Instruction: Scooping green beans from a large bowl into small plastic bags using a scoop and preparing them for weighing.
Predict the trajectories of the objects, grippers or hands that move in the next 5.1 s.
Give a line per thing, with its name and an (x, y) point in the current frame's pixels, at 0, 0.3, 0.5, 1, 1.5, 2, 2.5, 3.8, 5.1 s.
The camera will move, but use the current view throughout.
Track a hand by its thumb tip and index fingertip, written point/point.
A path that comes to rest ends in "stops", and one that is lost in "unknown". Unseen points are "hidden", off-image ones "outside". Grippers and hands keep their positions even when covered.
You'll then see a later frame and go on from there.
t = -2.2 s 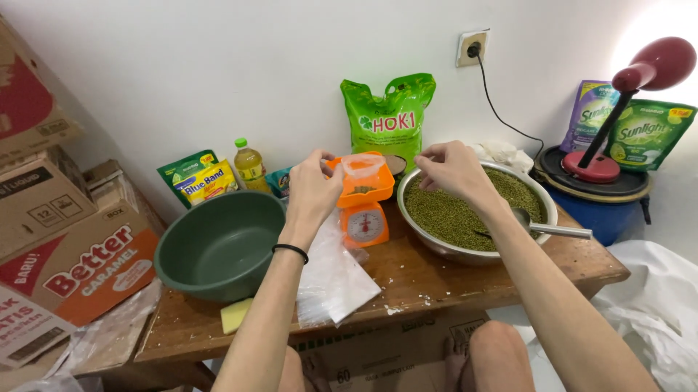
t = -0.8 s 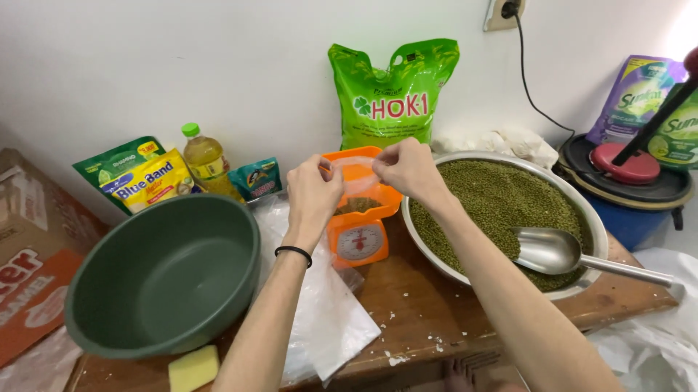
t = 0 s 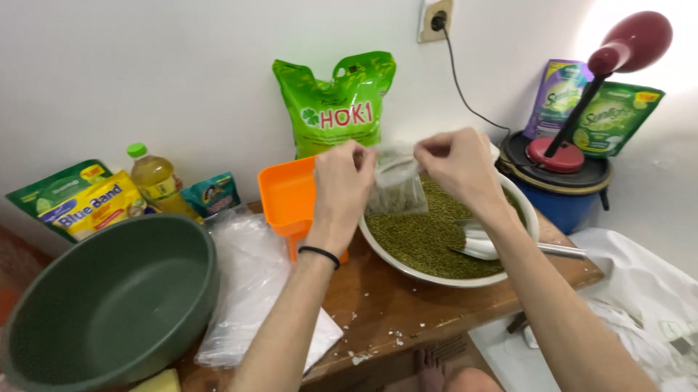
small clear plastic bag of green beans: (397, 183) (421, 219) (420, 234) (420, 240) (420, 240) (421, 239) (421, 238) (421, 245) (423, 235)
metal scoop: (496, 244) (496, 244) (496, 244) (497, 241) (487, 242) (496, 242) (505, 230) (464, 216) (500, 240)
left hand: (372, 150)/(367, 160) (403, 195)/(397, 208) (406, 211)/(399, 218) (402, 215)/(400, 221) (402, 215)/(399, 221) (402, 214)/(401, 215) (408, 209)/(406, 212) (411, 205)/(413, 205) (410, 209)/(410, 210)
right hand: (414, 151)/(412, 146) (437, 204)/(431, 196) (442, 220)/(435, 214) (511, 231)/(526, 239) (492, 243)/(504, 260) (516, 246)/(523, 262) (526, 237)/(540, 271) (489, 217)/(498, 228) (515, 240)/(529, 247)

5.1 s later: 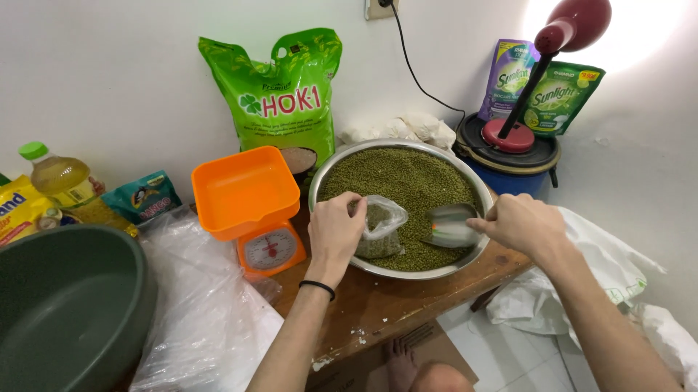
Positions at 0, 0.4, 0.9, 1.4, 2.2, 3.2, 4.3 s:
small clear plastic bag of green beans: (381, 228) (383, 228) (379, 228) (377, 231) (314, 148) (248, 187) (248, 193)
left hand: (365, 201)/(366, 202) (365, 209)/(363, 203) (362, 209)/(356, 196) (355, 209)/(350, 207) (274, 119)/(273, 123) (215, 173)/(215, 177) (205, 214)/(190, 213)
right hand: (471, 226)/(486, 232) (461, 220)/(479, 231) (384, 220)/(390, 211) (394, 210)/(393, 207) (336, 113)/(326, 118) (264, 161)/(259, 156) (299, 173)/(315, 181)

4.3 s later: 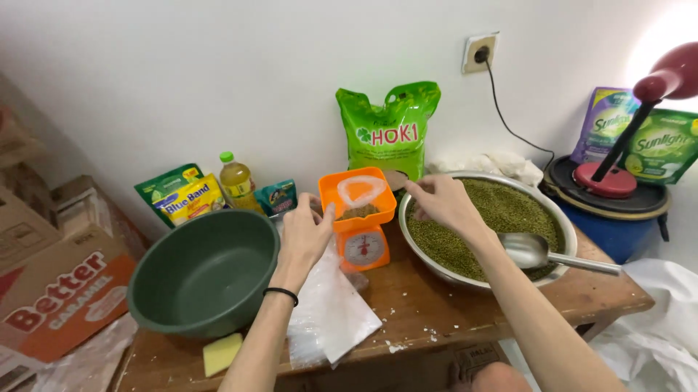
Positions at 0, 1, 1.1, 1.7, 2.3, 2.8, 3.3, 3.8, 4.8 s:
small clear plastic bag of green beans: (359, 198) (359, 198) (359, 198) (359, 198) (361, 196) (360, 197) (369, 176) (441, 191) (459, 242)
left hand: (334, 206)/(321, 205) (334, 209)/(330, 211) (332, 209)/(329, 211) (331, 194)/(327, 199) (346, 185)/(338, 187) (334, 190)/(336, 190) (344, 163)/(346, 163) (415, 169)/(414, 170) (443, 218)/(441, 225)
right hand: (402, 184)/(410, 194) (430, 196)/(432, 193) (422, 194)/(423, 191) (391, 181)/(393, 176) (370, 186)/(375, 179) (378, 185)/(372, 186) (389, 160)/(383, 156) (459, 167)/(456, 170) (537, 247)/(554, 262)

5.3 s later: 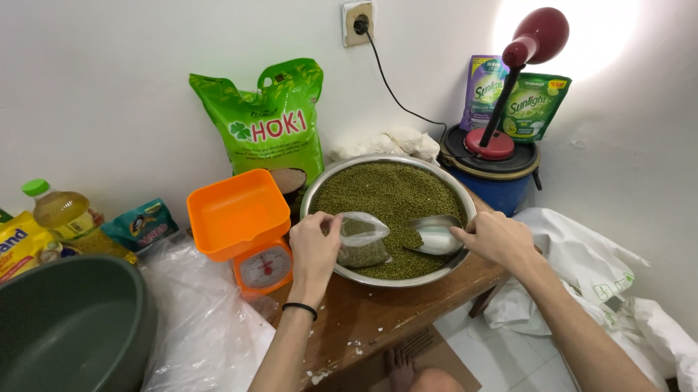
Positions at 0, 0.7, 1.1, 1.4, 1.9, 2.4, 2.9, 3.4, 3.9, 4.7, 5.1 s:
metal scoop: (442, 235) (440, 225) (444, 216) (436, 212) (417, 221) (398, 209) (393, 208) (450, 225) (439, 233) (446, 234) (446, 234)
left hand: (338, 216)/(339, 227) (349, 221)/(343, 216) (349, 215)/(348, 216) (349, 212)/(349, 211) (352, 211)/(353, 208) (352, 207)/(355, 205) (349, 207)/(351, 205) (349, 207)/(352, 212) (348, 218)/(343, 215) (339, 222)/(341, 223) (339, 216)/(342, 217)
right hand: (452, 233)/(462, 243) (456, 229)/(465, 253) (464, 209)/(482, 245) (460, 201)/(482, 242) (445, 212)/(450, 225) (416, 198)/(428, 214) (409, 196)/(431, 207) (463, 207)/(495, 233) (450, 224)/(464, 236) (378, 225)/(375, 225) (385, 216)/(378, 216)

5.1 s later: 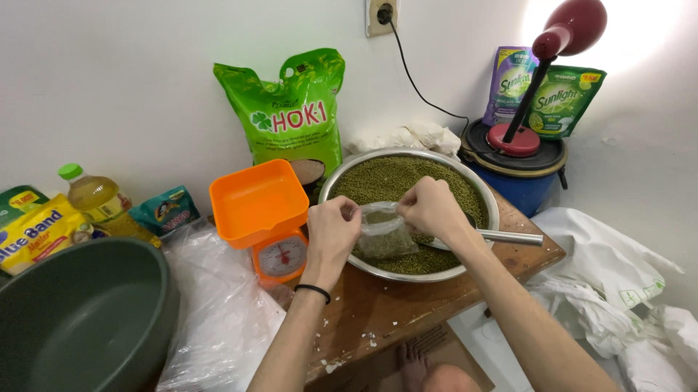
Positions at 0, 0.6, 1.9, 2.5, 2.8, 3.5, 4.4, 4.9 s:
small clear plastic bag of green beans: (384, 231) (344, 168) (260, 203) (261, 206) (261, 206) (261, 206) (264, 200) (261, 197)
left hand: (356, 211)/(359, 212) (303, 139)/(307, 142) (232, 189)/(232, 188) (237, 202)/(216, 198) (223, 212)/(200, 206) (219, 218)/(202, 209) (241, 190)/(230, 192) (230, 180)/(235, 185)
right hand: (402, 212)/(395, 212) (365, 136)/(356, 142) (280, 180)/(278, 174) (285, 168)/(305, 172) (306, 164)/(325, 174) (311, 170)/(326, 179) (281, 185)/(282, 172) (276, 176)/(269, 176)

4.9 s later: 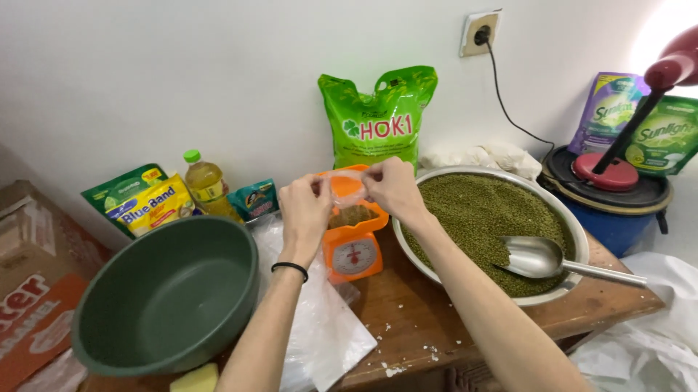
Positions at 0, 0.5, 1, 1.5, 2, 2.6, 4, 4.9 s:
small clear plastic bag of green beans: (349, 199) (399, 164) (467, 225) (461, 253) (457, 249) (456, 252) (456, 255) (457, 246)
metal scoop: (546, 259) (546, 259) (546, 259) (546, 259) (538, 261) (543, 256) (509, 231) (538, 217)
left hand: (327, 180)/(328, 185) (364, 136)/(369, 142) (435, 197)/(440, 203) (442, 226)/(442, 226) (436, 218)/(434, 226) (444, 221)/(441, 223) (451, 214)/(453, 213) (452, 214)/(451, 218)
right hand: (365, 182)/(358, 180) (418, 138)/(411, 132) (490, 210)/(480, 205) (476, 249)/(480, 236) (541, 260)/(561, 273) (562, 256)/(567, 275) (542, 223)/(548, 244) (564, 200)/(600, 237)

